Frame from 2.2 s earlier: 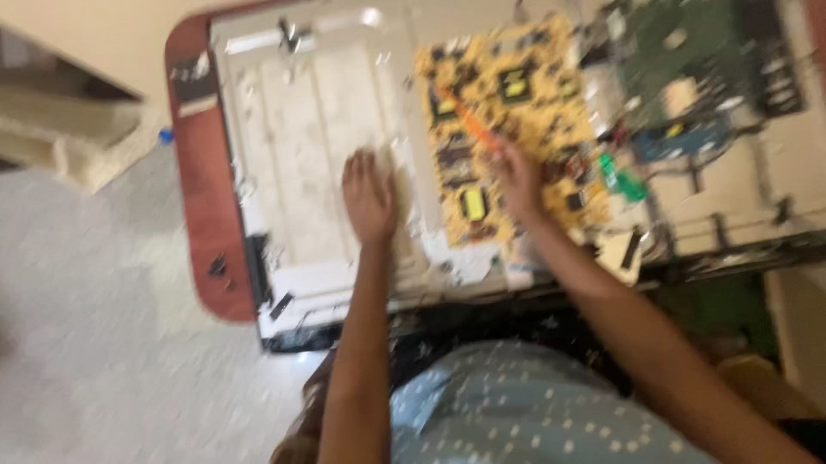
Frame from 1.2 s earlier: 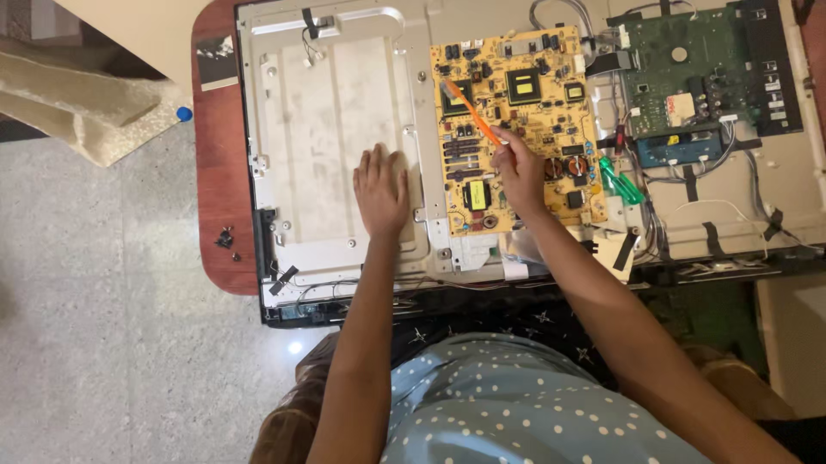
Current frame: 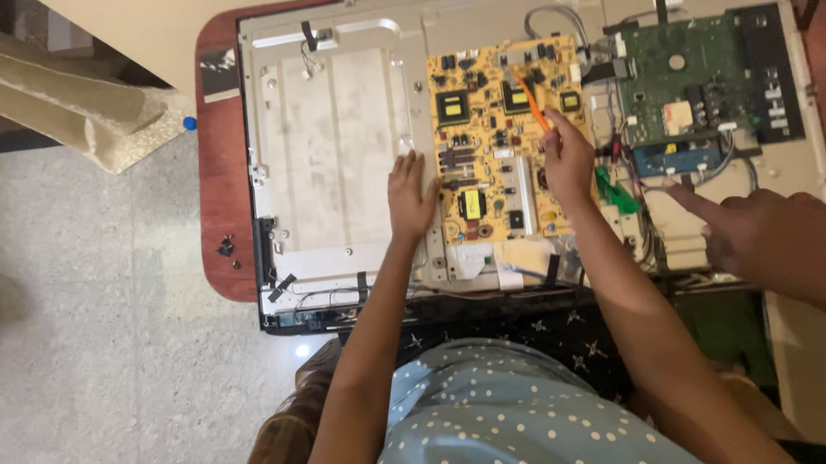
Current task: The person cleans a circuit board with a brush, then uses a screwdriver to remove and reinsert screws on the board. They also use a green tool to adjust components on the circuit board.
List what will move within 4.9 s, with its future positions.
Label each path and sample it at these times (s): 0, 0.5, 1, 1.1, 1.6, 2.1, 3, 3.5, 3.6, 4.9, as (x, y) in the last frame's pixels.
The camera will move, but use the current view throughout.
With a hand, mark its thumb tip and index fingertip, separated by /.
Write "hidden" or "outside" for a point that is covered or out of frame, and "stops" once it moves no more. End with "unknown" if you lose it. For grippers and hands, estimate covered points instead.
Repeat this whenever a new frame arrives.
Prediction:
orange toothbrush: (534, 106) (502, 121) (525, 103) (556, 97) (574, 122) (502, 150) (339, 77) (411, 76) (381, 160) (350, 190)
left hand: (438, 175)/(420, 154) (445, 187)/(436, 166) (444, 187)/(435, 164) (444, 188)/(434, 166) (441, 189)/(432, 166) (439, 187)/(431, 167) (310, 231)/(287, 209) (305, 230)/(281, 210) (299, 229)/(275, 206) (288, 232)/(258, 208)
right hand: (550, 134)/(550, 108) (535, 149)/(518, 128) (555, 126)/(541, 112) (573, 123)/(561, 103) (588, 153)/(578, 132) (528, 177)/(516, 160) (359, 102)/(346, 90) (419, 90)/(424, 92) (403, 170)/(406, 173) (374, 190)/(369, 188)

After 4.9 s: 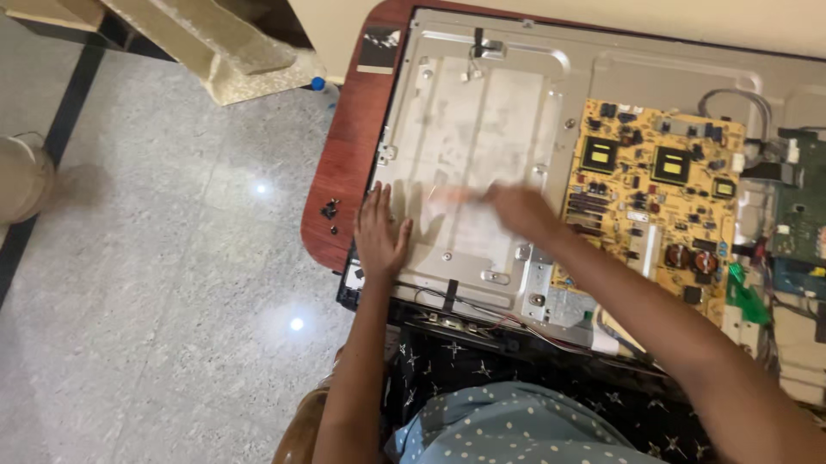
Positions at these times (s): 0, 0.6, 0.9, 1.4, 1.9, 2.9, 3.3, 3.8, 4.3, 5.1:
orange toothbrush: (465, 196) (506, 103) (474, 100) (447, 82) (444, 105) (459, 232) (504, 214) (537, 251) (557, 251) (522, 264)
right hand: (490, 203)/(483, 200) (526, 129)/(512, 110) (503, 126)/(483, 106) (467, 103)/(454, 88) (475, 126)/(453, 110) (497, 232)/(476, 228) (532, 249)/(509, 235) (569, 272)/(546, 260) (602, 272)/(570, 267) (546, 278)/(523, 276)

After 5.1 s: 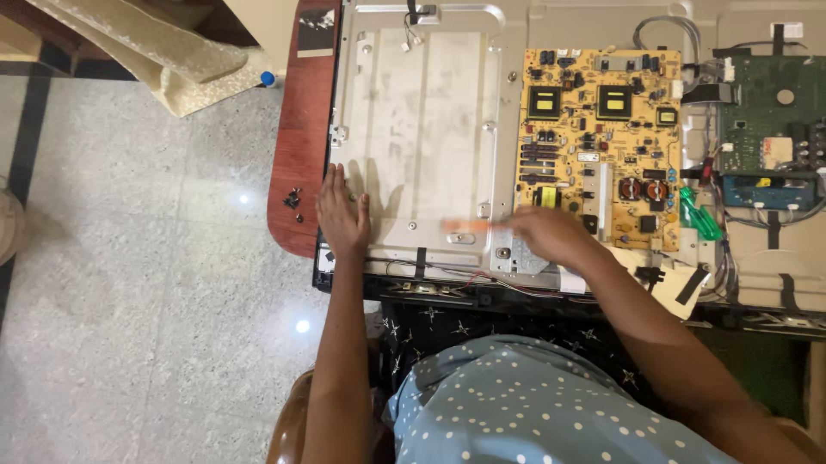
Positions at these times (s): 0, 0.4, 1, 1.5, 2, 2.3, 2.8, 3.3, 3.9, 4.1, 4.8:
orange toothbrush: (480, 226) (521, 216) (723, 187) (701, 177) (691, 180) stops
yellow circuit board: (601, 144) (601, 144) (601, 144) (600, 151) (589, 164) (576, 157) (433, 156) (418, 141) (412, 140) stops
left hand: (364, 194)/(339, 168) (366, 191)/(343, 166) (512, 202)/(501, 183) (523, 208)/(505, 184) (524, 201)/(512, 199) (498, 190)/(491, 187) (363, 194)/(359, 196) (350, 178)/(341, 165) (350, 185)/(335, 168) (373, 183)/(340, 169) (401, 191)/(376, 164)
right hand: (509, 237)/(488, 238) (559, 233)/(536, 237) (729, 232)/(733, 194) (667, 212)/(676, 191) (642, 201)/(672, 183) (650, 180)/(659, 166) (488, 179)/(501, 155) (469, 176)/(474, 149) (482, 174)/(472, 151) (479, 171)/(472, 150) (477, 171)/(464, 145)

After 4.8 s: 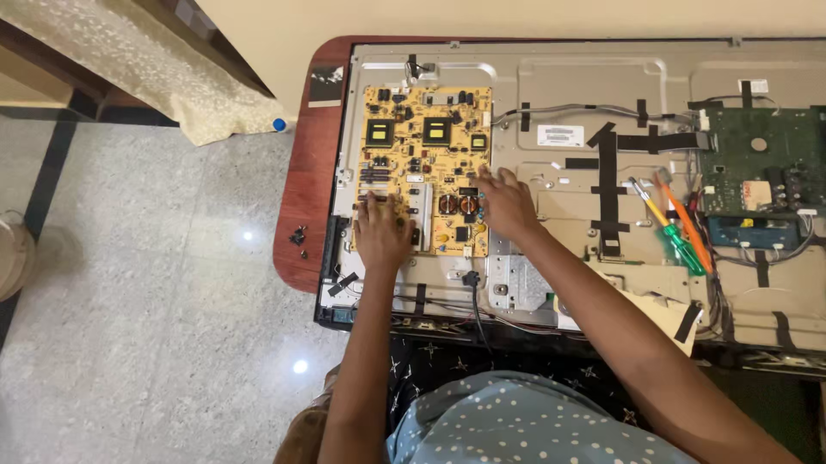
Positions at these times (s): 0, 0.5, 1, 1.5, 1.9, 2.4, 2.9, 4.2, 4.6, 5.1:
small white wire connector: hidden hidden (418, 67) (440, 56) (407, 88) stops
left hand: (415, 220)/(391, 193) (409, 165)/(382, 136) (420, 174)/(392, 126) (419, 170)/(384, 120) (418, 163)/(387, 112) (413, 137)/(385, 108) (416, 143)/(379, 109) (440, 219)/(407, 170) (442, 236)/(414, 183) (450, 238)/(413, 183)
right hand: (488, 203)/(475, 178) (474, 202)/(479, 183) (418, 76)/(416, 67) (455, 49)/(447, 51) (449, 143)/(460, 109) (489, 174)/(498, 167) (483, 175)/(494, 155) (469, 203)/(473, 164) (473, 231)/(476, 183) (517, 214)/(519, 186)

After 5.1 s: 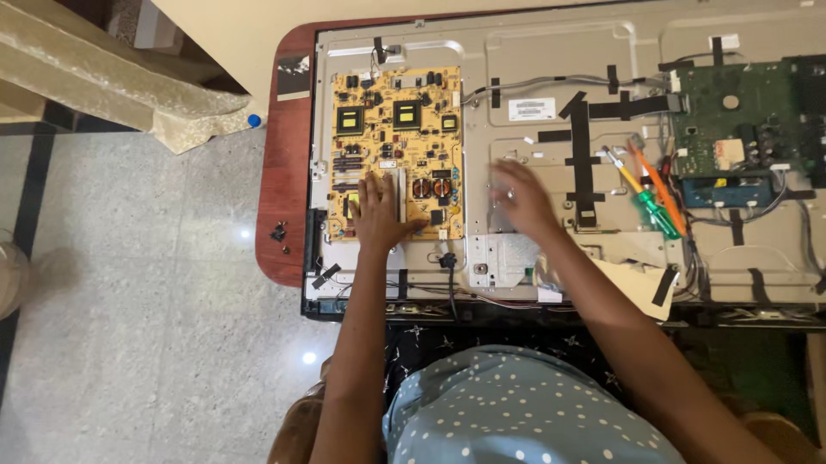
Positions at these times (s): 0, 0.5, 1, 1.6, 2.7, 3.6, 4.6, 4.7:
left hand: (427, 225)/(385, 173) (415, 215)/(383, 182) (275, 224)/(273, 217) (284, 220)/(283, 215) (459, 224)/(457, 217) (443, 226)/(445, 215) (452, 229)/(449, 221) (452, 227)/(449, 222)
right hand: (490, 195)/(490, 168) (457, 224)/(459, 195) (461, 219)/(462, 198) (465, 218)/(464, 200) (466, 222)/(463, 215) (460, 226)/(456, 221) (531, 199)/(526, 188) (559, 192)/(557, 181)

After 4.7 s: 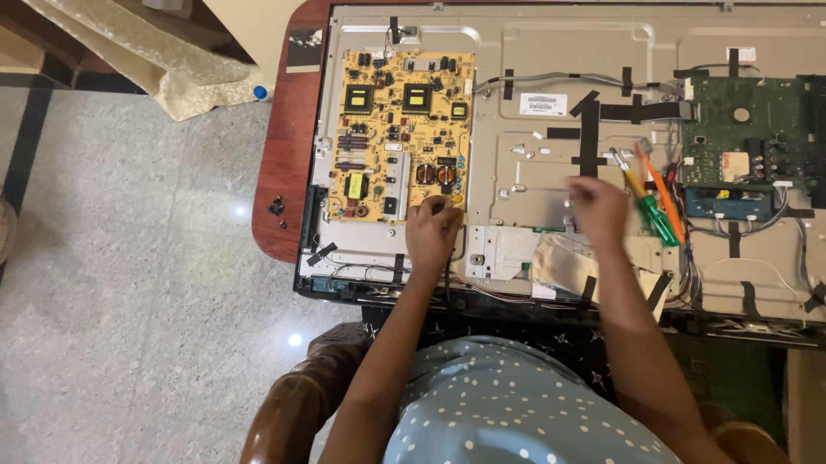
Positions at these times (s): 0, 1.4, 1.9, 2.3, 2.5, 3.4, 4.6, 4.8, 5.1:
green-handled screwdriver: (648, 205) (510, 213) (509, 212) (506, 213) (496, 212) (476, 201) (468, 197) (474, 186) (473, 190)
left hand: (460, 216)/(457, 211) (457, 217)/(455, 211) (458, 216)/(455, 212) (458, 216)/(454, 213) (457, 217)/(454, 212) (453, 217)/(454, 206) (476, 208)/(470, 184) (482, 206)/(470, 182) (477, 200)/(476, 177)
right hand: (570, 191)/(569, 180) (524, 221)/(508, 210) (523, 221)/(507, 210) (523, 215)/(506, 211) (516, 207)/(498, 209) (495, 190)/(488, 191) (466, 204)/(460, 182) (464, 201)/(486, 176) (467, 199)/(466, 179)

